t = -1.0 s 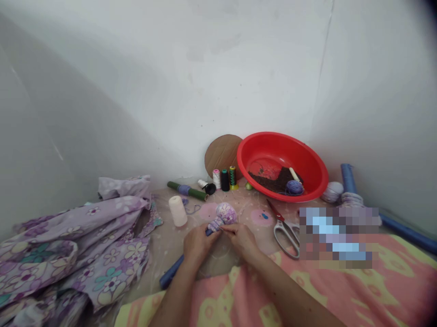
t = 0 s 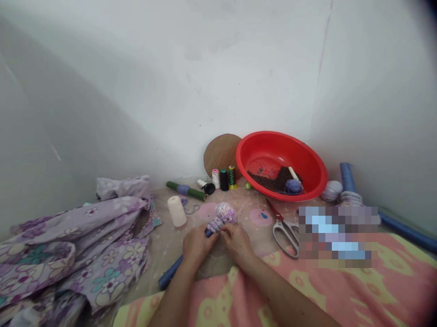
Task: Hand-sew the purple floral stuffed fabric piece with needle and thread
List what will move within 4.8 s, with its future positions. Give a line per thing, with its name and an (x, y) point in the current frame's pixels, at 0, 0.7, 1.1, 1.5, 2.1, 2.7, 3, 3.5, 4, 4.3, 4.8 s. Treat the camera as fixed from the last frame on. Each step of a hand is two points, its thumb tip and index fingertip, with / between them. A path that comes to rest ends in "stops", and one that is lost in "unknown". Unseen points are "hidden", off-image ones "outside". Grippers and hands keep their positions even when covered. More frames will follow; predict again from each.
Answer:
sewing needle with white thread: (221, 229) hidden hidden hidden hidden (260, 194) (227, 222) (252, 201) (227, 221) (225, 220) (241, 205)
right hand: (224, 232)/(220, 233) (223, 232)/(219, 229) (228, 229)/(223, 222) (222, 225)/(221, 224) (218, 217)/(217, 221) (262, 195)/(259, 197) (229, 222)/(224, 216) (254, 202)/(250, 202) (229, 224)/(223, 220) (228, 221)/(226, 225) (244, 206)/(243, 211)

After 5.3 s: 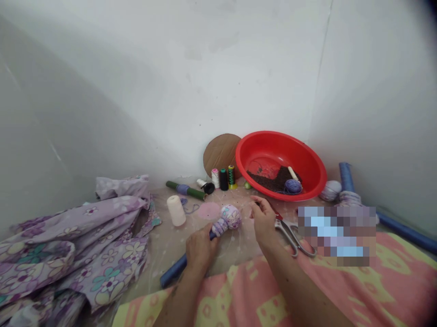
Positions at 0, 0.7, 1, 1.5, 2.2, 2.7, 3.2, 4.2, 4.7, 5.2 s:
sewing needle with white thread: (251, 200) (221, 226) (220, 226) (220, 226) (220, 226) hidden hidden hidden hidden (231, 206)
right hand: (254, 204)/(252, 198) (223, 228)/(218, 226) (225, 230)/(217, 225) (225, 231)/(217, 225) (224, 231)/(218, 224) (224, 231)/(218, 225) (223, 230)/(218, 226) (233, 220)/(228, 215) (222, 225)/(221, 226) (232, 205)/(229, 209)

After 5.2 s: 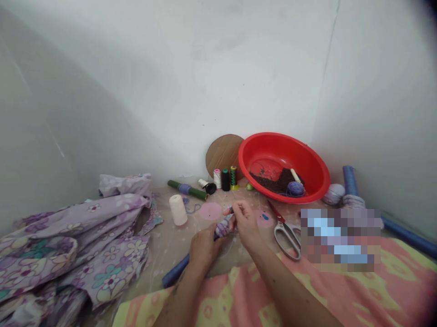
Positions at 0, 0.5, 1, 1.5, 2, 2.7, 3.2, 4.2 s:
sewing needle with white thread: (234, 206) (272, 193) (225, 222) (261, 200) (226, 218) (241, 207) (256, 200) (225, 228)
right hand: (235, 205)/(232, 209) (275, 195)/(273, 195) (228, 226)/(224, 226) (266, 201)/(262, 200) (230, 225)/(224, 217) (244, 209)/(242, 214) (260, 205)/(257, 199) (227, 230)/(221, 226)

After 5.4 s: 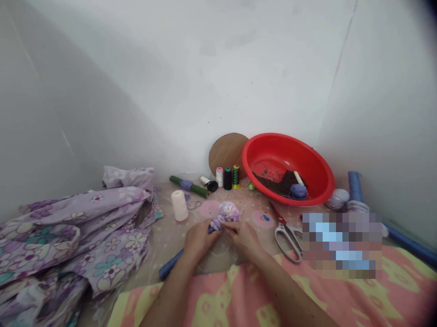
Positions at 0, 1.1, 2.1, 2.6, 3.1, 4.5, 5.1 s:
sewing needle with white thread: (224, 225) hidden hidden (270, 196) (232, 216) (237, 208) (270, 197)
right hand: (229, 230)/(222, 223) (226, 232)/(222, 225) (223, 220)/(220, 223) (275, 197)/(273, 197) (236, 216)/(233, 217) (241, 210)/(240, 215) (275, 197)/(273, 203)

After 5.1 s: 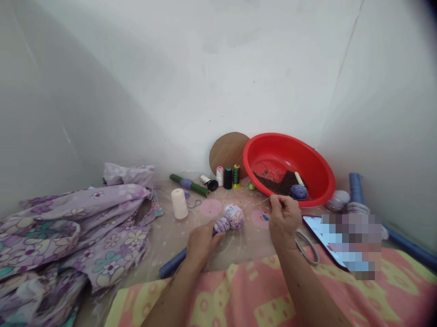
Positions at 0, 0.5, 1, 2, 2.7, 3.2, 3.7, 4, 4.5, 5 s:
sewing needle with white thread: (270, 197) (276, 197) (229, 217) (223, 225) (223, 225) (223, 225) hidden hidden hidden hidden
right hand: (275, 197)/(273, 203) (281, 198)/(278, 197) (233, 219)/(227, 221) (229, 229)/(221, 223) (227, 229)/(220, 222) (228, 230)/(220, 223) (226, 229)/(223, 227) (226, 229)/(223, 228) (224, 227)/(221, 223) (225, 223)/(222, 221)

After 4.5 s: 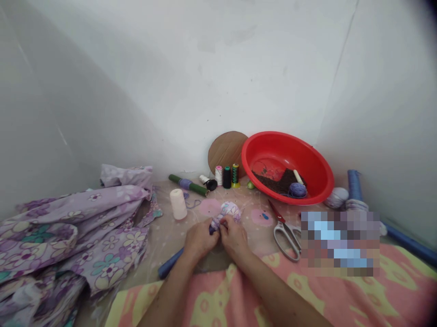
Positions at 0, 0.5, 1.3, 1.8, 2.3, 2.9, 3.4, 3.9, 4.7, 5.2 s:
sewing needle with white thread: hidden hidden (229, 208) (232, 204) (269, 193) (229, 212) (274, 194) (275, 195) (223, 222) (221, 225)
left hand: (216, 231)/(214, 226) (219, 232)/(216, 226) (221, 235)/(218, 227) (221, 236)/(219, 228) (219, 235)/(217, 227) (221, 234)/(217, 226) (220, 235)/(216, 226) (224, 231)/(218, 225) (217, 227)/(211, 218) (214, 225)/(209, 218)
right hand: (224, 226)/(221, 222) (224, 222)/(222, 221) (232, 208)/(229, 212) (232, 204)/(229, 209) (271, 196)/(266, 195) (230, 213)/(228, 218) (281, 194)/(277, 196) (279, 196)/(276, 194) (225, 226)/(220, 229) (225, 230)/(219, 224)

